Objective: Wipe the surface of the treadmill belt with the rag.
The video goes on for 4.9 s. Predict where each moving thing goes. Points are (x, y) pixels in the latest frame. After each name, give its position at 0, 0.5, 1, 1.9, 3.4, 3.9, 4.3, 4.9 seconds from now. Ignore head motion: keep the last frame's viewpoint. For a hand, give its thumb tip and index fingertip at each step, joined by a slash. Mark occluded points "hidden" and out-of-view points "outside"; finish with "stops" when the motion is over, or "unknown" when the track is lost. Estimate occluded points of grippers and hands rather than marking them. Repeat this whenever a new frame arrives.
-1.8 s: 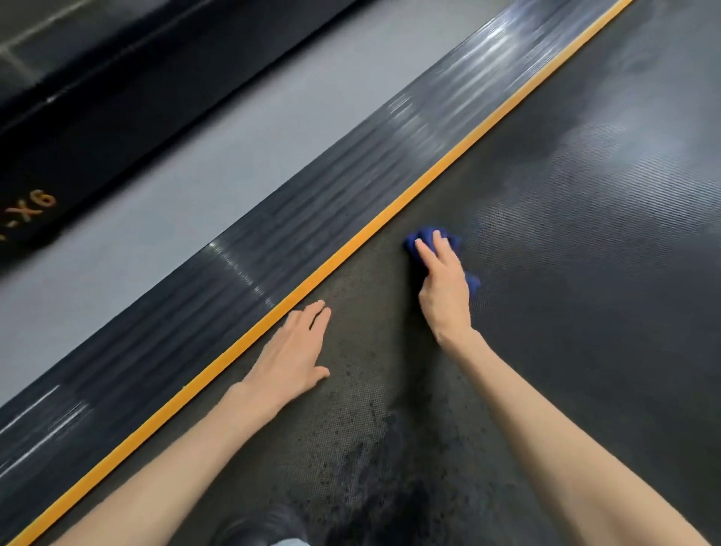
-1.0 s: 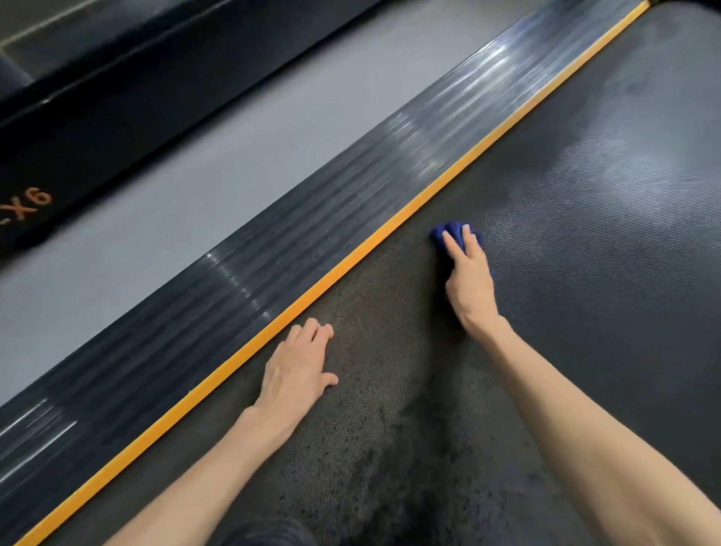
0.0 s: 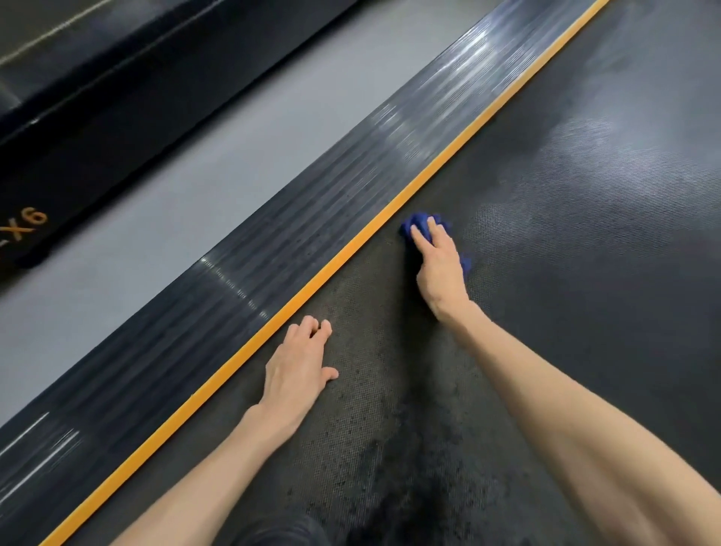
blue rag: (427, 231) (512, 258) (537, 300) (385, 331) (663, 386) (549, 355) (504, 361) (543, 387)
left hand: (340, 366)/(328, 310) (340, 366)/(329, 312) (336, 367)/(327, 321) (364, 373)/(326, 325) (404, 352)/(425, 356) (413, 351)/(431, 352) (429, 340)/(445, 347) (483, 365)/(506, 360)
right hand: (431, 266)/(417, 224) (519, 301)/(510, 252) (543, 344)/(528, 291) (404, 366)/(366, 332) (659, 435)/(652, 378) (570, 402)/(541, 360) (512, 400)/(485, 358) (553, 436)/(532, 382)

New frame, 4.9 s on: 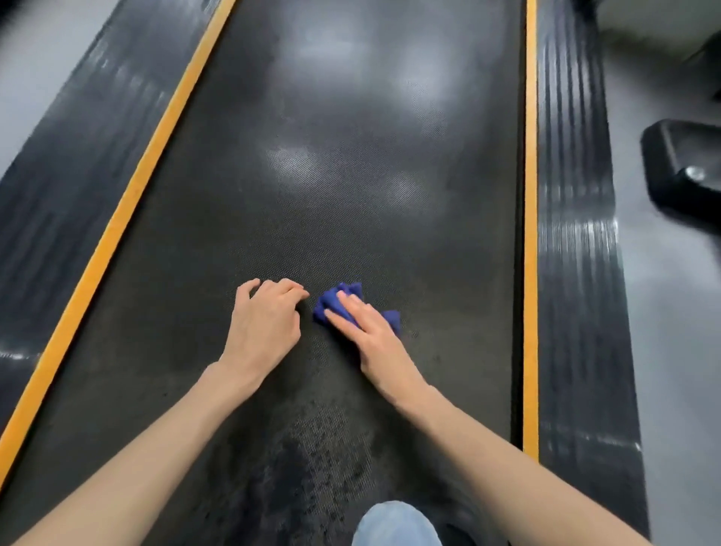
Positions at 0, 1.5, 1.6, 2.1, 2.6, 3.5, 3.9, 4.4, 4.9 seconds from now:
blue rag: (345, 305) (471, 299) (469, 300) (486, 255) (487, 276) (378, 354) (353, 342) (353, 348) (337, 344)
left hand: (284, 316)/(302, 300) (331, 307)/(359, 273) (332, 305)/(360, 272) (337, 302)/(363, 270) (338, 304)/(363, 269) (306, 367)/(317, 310) (320, 351)/(333, 293) (309, 360)/(317, 298) (307, 379)/(296, 328)
right hand: (368, 339)/(334, 306) (466, 334)/(467, 284) (465, 325)/(467, 281) (486, 286)/(484, 244) (480, 295)/(483, 263) (393, 387)/(367, 357) (358, 376)/(340, 343) (365, 387)/(339, 349) (342, 377)/(324, 347)

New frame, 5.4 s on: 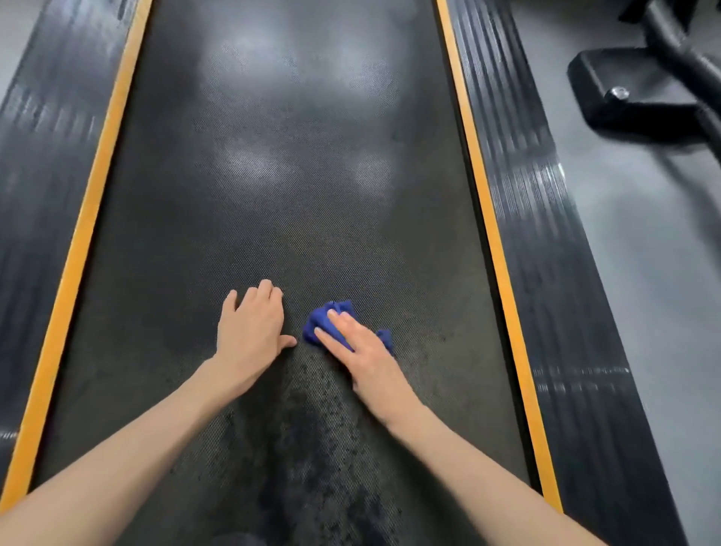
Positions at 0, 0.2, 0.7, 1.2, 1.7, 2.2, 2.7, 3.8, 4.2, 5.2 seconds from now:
blue rag: (335, 324) (451, 292) (434, 312) (447, 325) (416, 302) (368, 247) (296, 257) (192, 267) (133, 286) (113, 359)
left hand: (302, 336)/(281, 291) (302, 338)/(280, 293) (297, 343)/(277, 294) (291, 349)/(272, 300) (292, 345)/(278, 290) (253, 373)/(212, 298) (240, 384)/(169, 313) (149, 442)/(93, 380) (135, 493)/(68, 428) (134, 498)/(60, 446)
right hand: (348, 352)/(326, 327) (457, 330)/(441, 288) (445, 345)/(425, 307) (456, 364)/(434, 321) (433, 339)/(407, 301) (386, 279)/(362, 245) (327, 292)/(290, 257) (195, 282)/(178, 263) (174, 294)/(125, 288) (167, 362)/(89, 358)

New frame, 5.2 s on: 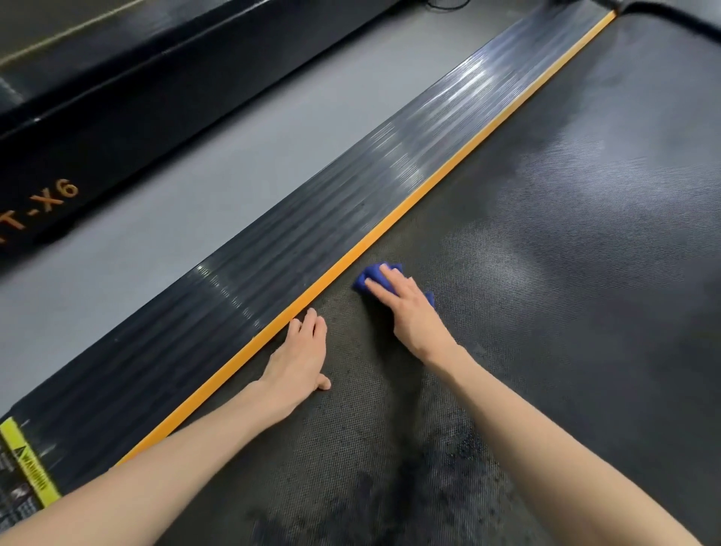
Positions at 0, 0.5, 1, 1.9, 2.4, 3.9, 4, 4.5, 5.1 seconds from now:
blue rag: (381, 281) (361, 306) (355, 309) (368, 350) (390, 358) (366, 322) (397, 328) (427, 379) (500, 417)
left hand: (332, 379)/(323, 307) (335, 379)/(317, 308) (339, 376)/(319, 320) (339, 376)/(319, 320) (338, 380)/(319, 327) (329, 376)/(317, 321) (336, 369)/(334, 318) (383, 392)/(380, 342) (383, 399)/(381, 342)
right hand: (403, 311)/(373, 270) (394, 332)/(356, 300) (387, 334)/(346, 301) (397, 388)/(357, 351) (401, 394)/(376, 359) (372, 355)/(352, 322) (420, 363)/(390, 327) (442, 417)/(413, 374) (499, 444)/(490, 421)

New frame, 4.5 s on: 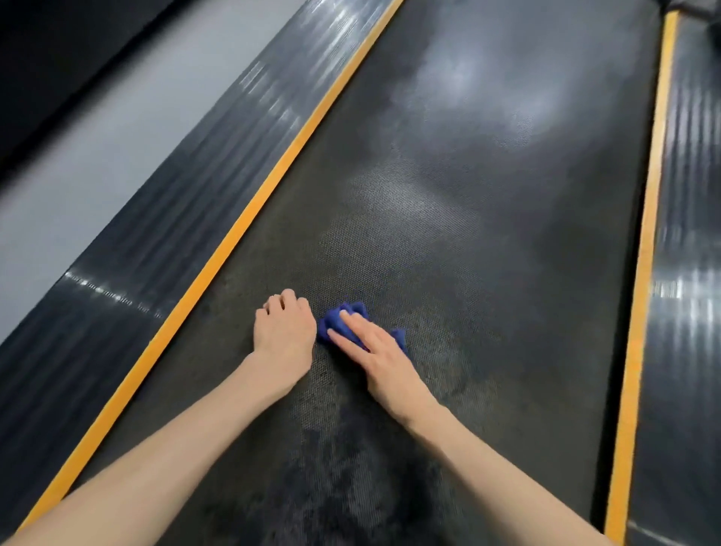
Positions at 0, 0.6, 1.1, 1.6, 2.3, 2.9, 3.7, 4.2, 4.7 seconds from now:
blue rag: (348, 324) (421, 336) (437, 295) (429, 249) (390, 216) (393, 212) (354, 399) (359, 389) (334, 331)
left hand: (310, 351)/(295, 304) (311, 357)/(296, 304) (314, 355)/(295, 306) (298, 361)/(295, 294) (258, 365)/(264, 296) (266, 378)/(260, 298) (199, 482)/(226, 412) (227, 460)/(240, 440) (230, 431)/(228, 413)
right hand: (370, 355)/(334, 325) (424, 360)/(414, 343) (441, 318)/(427, 294) (427, 272)/(416, 248) (402, 244)/(382, 210) (397, 237)/(384, 204) (367, 442)/(349, 376) (371, 437)/(350, 375) (350, 359)/(330, 315)

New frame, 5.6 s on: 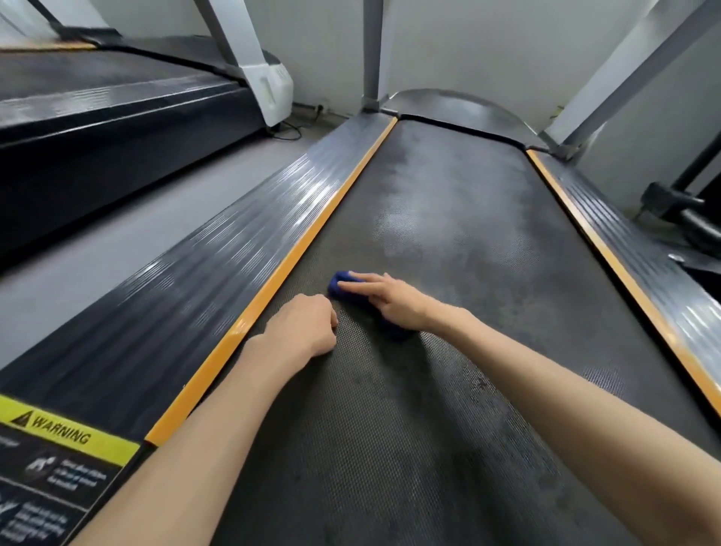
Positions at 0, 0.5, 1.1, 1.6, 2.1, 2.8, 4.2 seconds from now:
blue rag: (351, 286) (337, 277) (385, 249) (472, 278) (511, 331) (540, 283) (503, 294)
left hand: (330, 337)/(339, 318) (334, 324)/(333, 307) (338, 330)/(338, 315) (416, 335)/(409, 325) (466, 336)/(468, 327) (459, 335)/(470, 334) (483, 322)/(473, 307)
right hand: (376, 292)/(343, 276) (367, 283)/(332, 270) (393, 265)/(379, 245) (485, 301)/(468, 270) (544, 355)/(507, 320) (553, 297)/(537, 281) (526, 306)/(495, 288)

